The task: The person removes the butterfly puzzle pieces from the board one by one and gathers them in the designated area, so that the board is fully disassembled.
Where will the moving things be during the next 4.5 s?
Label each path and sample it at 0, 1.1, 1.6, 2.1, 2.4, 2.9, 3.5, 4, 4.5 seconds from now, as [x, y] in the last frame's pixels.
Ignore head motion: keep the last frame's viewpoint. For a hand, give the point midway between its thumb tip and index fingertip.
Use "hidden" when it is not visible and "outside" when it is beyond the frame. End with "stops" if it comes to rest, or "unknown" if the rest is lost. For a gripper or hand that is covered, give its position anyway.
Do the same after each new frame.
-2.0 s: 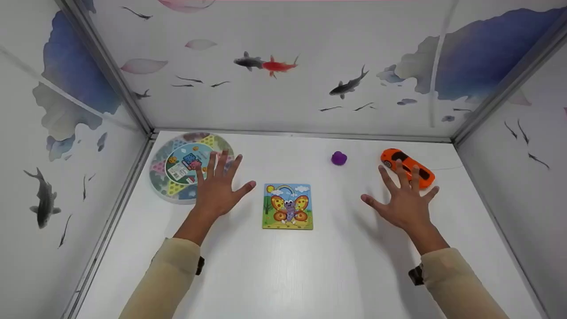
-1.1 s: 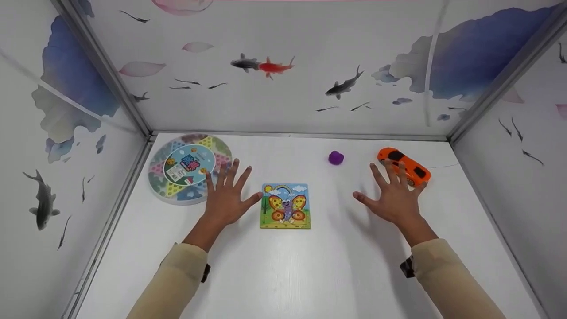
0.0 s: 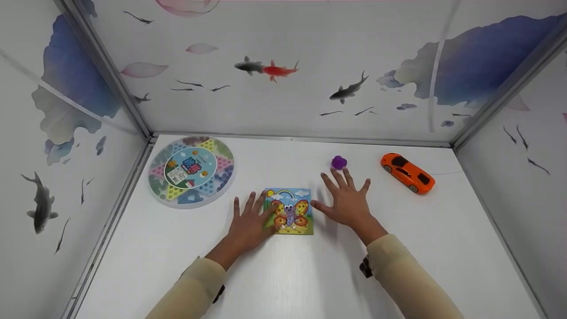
right hand: [320, 189] [288, 205] [284, 200] [279, 197] [278, 197] [276, 194] stops

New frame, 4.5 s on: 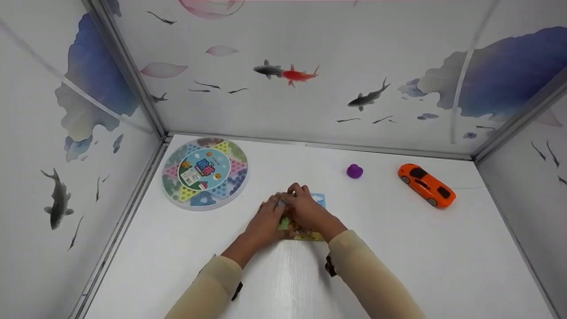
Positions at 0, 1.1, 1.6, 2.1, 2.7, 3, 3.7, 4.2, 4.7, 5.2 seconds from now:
sun corner puzzle piece: [286, 198] [323, 198] [343, 202] stops
right hand: [285, 203] [324, 203] [344, 208] [344, 208] [344, 207] [330, 205] [308, 205] [302, 203] stops

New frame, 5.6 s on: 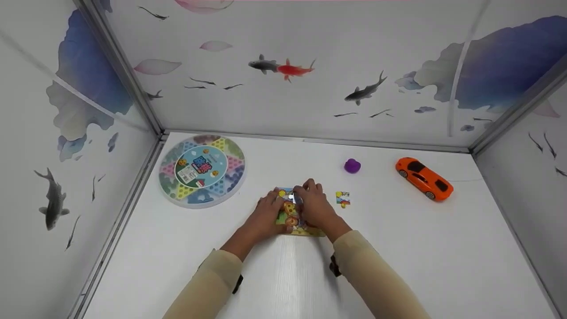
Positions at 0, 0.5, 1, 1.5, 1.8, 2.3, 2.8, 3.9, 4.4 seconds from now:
blue rainbow puzzle piece: [297, 196] [296, 196] [297, 195] [298, 195] [306, 194] [324, 196] [338, 198] [358, 198] [357, 199]
right hand: [300, 199] [300, 199] [300, 198] [301, 196] [309, 196] [324, 198] [341, 200] [359, 200] [359, 200]

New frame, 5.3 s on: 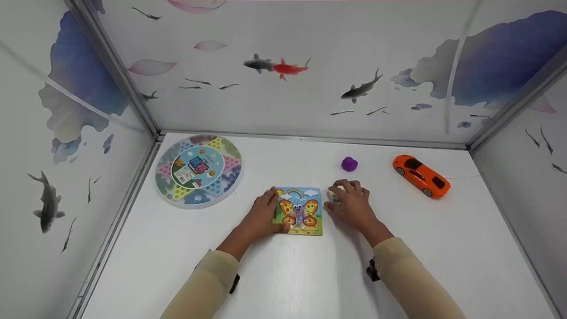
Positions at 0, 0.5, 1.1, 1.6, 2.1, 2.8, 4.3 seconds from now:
right hand: [330, 197] [316, 200] [314, 198] [312, 198] stops

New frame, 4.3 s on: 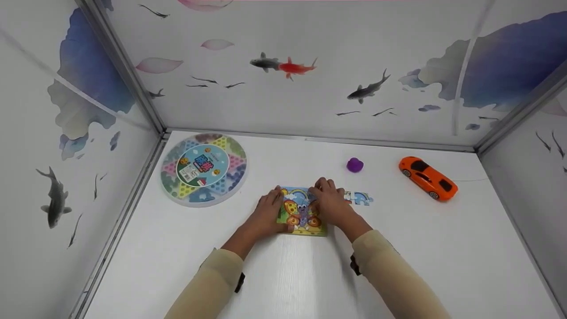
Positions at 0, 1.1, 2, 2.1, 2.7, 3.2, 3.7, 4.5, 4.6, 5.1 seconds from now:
cloud corner puzzle piece: [313, 194] [318, 196] [341, 198] [345, 198] [372, 200] [379, 200] stops
right hand: [313, 200] [319, 203] [342, 204] [345, 205] [371, 202] [380, 206] [379, 205] [364, 201] [356, 202] [316, 211]

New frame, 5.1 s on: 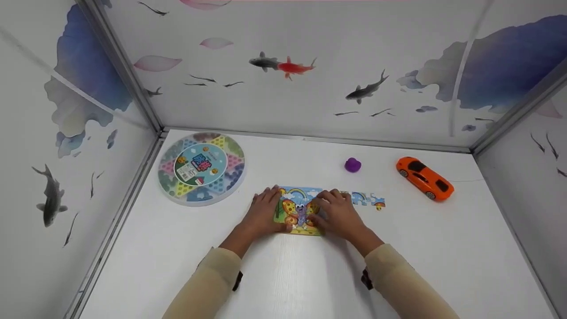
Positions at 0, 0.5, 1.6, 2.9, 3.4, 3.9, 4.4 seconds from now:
right hand: [314, 211] [292, 212] [284, 210] [285, 204] [284, 209] [284, 213] [295, 212]

